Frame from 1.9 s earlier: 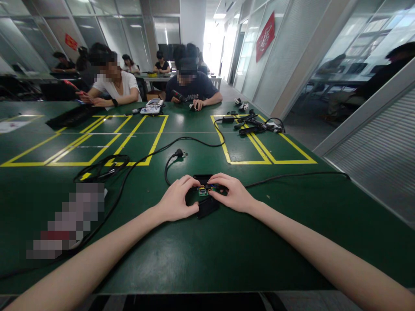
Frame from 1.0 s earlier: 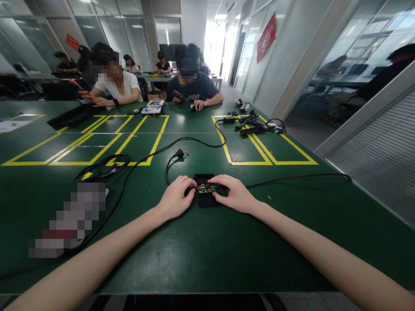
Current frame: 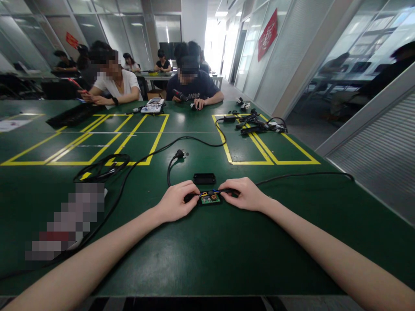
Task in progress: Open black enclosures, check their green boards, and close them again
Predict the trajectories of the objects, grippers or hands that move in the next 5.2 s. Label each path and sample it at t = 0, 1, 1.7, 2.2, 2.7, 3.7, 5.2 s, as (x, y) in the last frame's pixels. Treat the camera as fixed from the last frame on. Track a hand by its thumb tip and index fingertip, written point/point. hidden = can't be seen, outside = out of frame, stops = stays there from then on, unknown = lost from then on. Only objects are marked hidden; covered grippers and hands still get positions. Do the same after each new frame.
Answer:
black enclosure lid: (204, 179) (204, 179) (204, 179) (204, 179) (204, 180) (206, 182) (208, 189)
left hand: (197, 196)/(198, 199) (195, 191)/(198, 194) (195, 190)/(194, 197) (199, 197)/(197, 196) (200, 196)/(197, 196) (198, 197)/(196, 182) (198, 200)/(199, 187)
right hand: (221, 193)/(218, 194) (218, 198)/(217, 192) (220, 190)/(217, 192) (213, 182)/(210, 175) (213, 181)/(210, 175) (214, 182)/(212, 176) (217, 202)/(213, 192)

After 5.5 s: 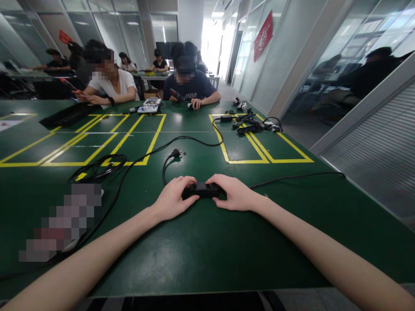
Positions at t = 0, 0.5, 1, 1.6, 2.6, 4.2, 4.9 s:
black enclosure base: (206, 194) (205, 198) (205, 197) (206, 198) (210, 202) (260, 143) (279, 157)
black enclosure lid: (205, 187) (205, 191) (205, 191) (206, 192) (211, 196) (262, 141) (279, 153)
left hand: (196, 196)/(196, 186) (199, 199)/(201, 189) (202, 200)/(202, 188) (202, 200)/(203, 189) (199, 197)/(209, 184) (197, 197)/(205, 192) (199, 199)/(204, 198)
right hand: (215, 199)/(206, 189) (212, 198)/(203, 190) (209, 198)/(204, 190) (206, 202)/(202, 191) (209, 193)/(207, 200) (266, 142)/(267, 147) (273, 158)/(277, 153)

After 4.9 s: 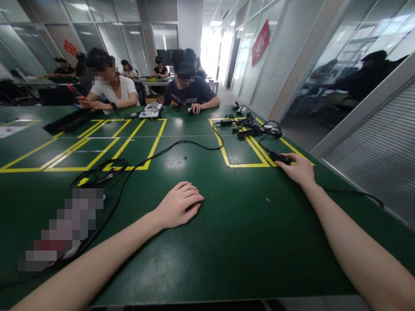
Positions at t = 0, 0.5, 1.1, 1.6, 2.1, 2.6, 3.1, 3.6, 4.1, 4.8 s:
green circuit board with power cord: hidden hidden (285, 158) (284, 158) (281, 157) (279, 158) (281, 158) (286, 157) (262, 172) (218, 200)
black enclosure base: (281, 161) (281, 161) (282, 161) (280, 161) (277, 161) (276, 160) (277, 160) (277, 160) (257, 176) (217, 208)
black enclosure lid: (281, 156) (285, 154) (291, 155) (290, 156) (286, 155) (285, 155) (285, 155) (285, 154) (259, 166) (211, 189)
right hand: (275, 162)/(279, 156) (288, 154)/(285, 155) (283, 155)/(295, 152) (276, 161)/(295, 147) (276, 161)/(283, 160) (275, 163)/(281, 160) (275, 163)/(290, 160) (280, 159)/(286, 155) unknown

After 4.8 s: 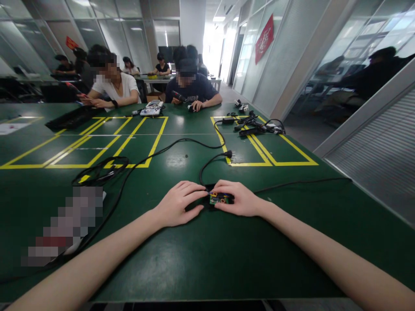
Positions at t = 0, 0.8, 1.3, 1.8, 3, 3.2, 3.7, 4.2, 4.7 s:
green circuit board with power cord: (219, 199) (209, 196) (205, 195) (205, 193) (204, 189) (204, 188) (204, 193) (205, 194) (206, 199)
black enclosure base: (217, 206) (211, 210) (211, 210) (209, 206) (207, 202) stops
black enclosure lid: (211, 187) (203, 181) (199, 183) (202, 182) stops
left hand: (202, 206)/(209, 197) (201, 203)/(203, 190) (198, 198)/(195, 197) (195, 192)/(191, 192) (193, 187)/(195, 185) (193, 187)/(192, 188) (190, 190)/(190, 193) (191, 191)/(189, 194) (191, 196)/(191, 200)
right hand: (214, 205)/(210, 197) (211, 200)/(210, 192) (210, 199)/(203, 183) (208, 199)/(202, 189) (220, 189)/(216, 186) (223, 188)/(222, 189) (222, 192)/(207, 181) (221, 194)/(206, 186) (223, 198)/(215, 195)

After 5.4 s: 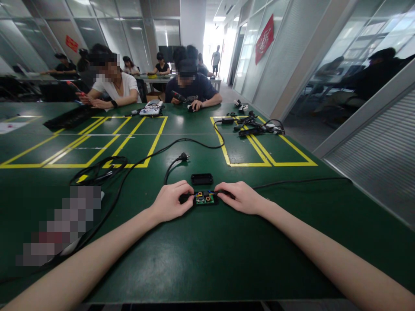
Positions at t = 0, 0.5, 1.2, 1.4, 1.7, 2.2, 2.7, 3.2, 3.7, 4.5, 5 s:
left hand: (191, 197)/(192, 199) (193, 195)/(194, 198) (191, 195)/(195, 197) (191, 196)/(194, 199) (191, 196)/(194, 199) (190, 186)/(193, 182) (191, 187)/(194, 180) (192, 186)/(194, 176) (190, 185)/(192, 182) stops
right hand: (218, 196)/(214, 195) (219, 194)/(219, 197) (220, 196)/(219, 196) (220, 196)/(219, 199) (220, 197)/(220, 201) (214, 183)/(211, 180) (214, 186)/(214, 185) (215, 186)/(212, 179) (215, 185)/(212, 179) stops

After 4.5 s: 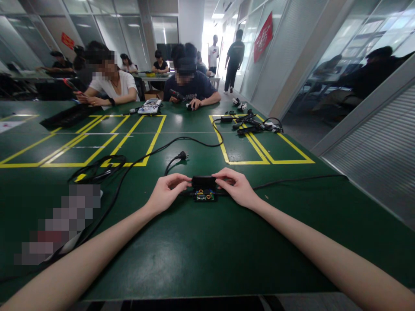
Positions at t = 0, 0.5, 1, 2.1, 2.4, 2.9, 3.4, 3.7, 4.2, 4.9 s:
black enclosure lid: (204, 183) (204, 183) (204, 185) (205, 191) (204, 192) (205, 191) (207, 195) stops
left hand: (189, 183)/(192, 181) (188, 183)/(192, 181) (189, 184)/(191, 183) (196, 202)/(200, 189) (196, 203)/(200, 191) (197, 202)/(201, 188) (198, 201)/(201, 193) (201, 202)/(202, 195) (202, 205)/(203, 194) (205, 211)/(201, 189)
right hand: (214, 181)/(210, 179) (214, 180)/(210, 179) (216, 178)/(210, 177) (215, 198)/(207, 190) (215, 200)/(208, 191) (215, 202)/(205, 190) (209, 203)/(201, 193) (208, 204)/(201, 194) (208, 204)/(202, 195) (209, 200)/(202, 189)

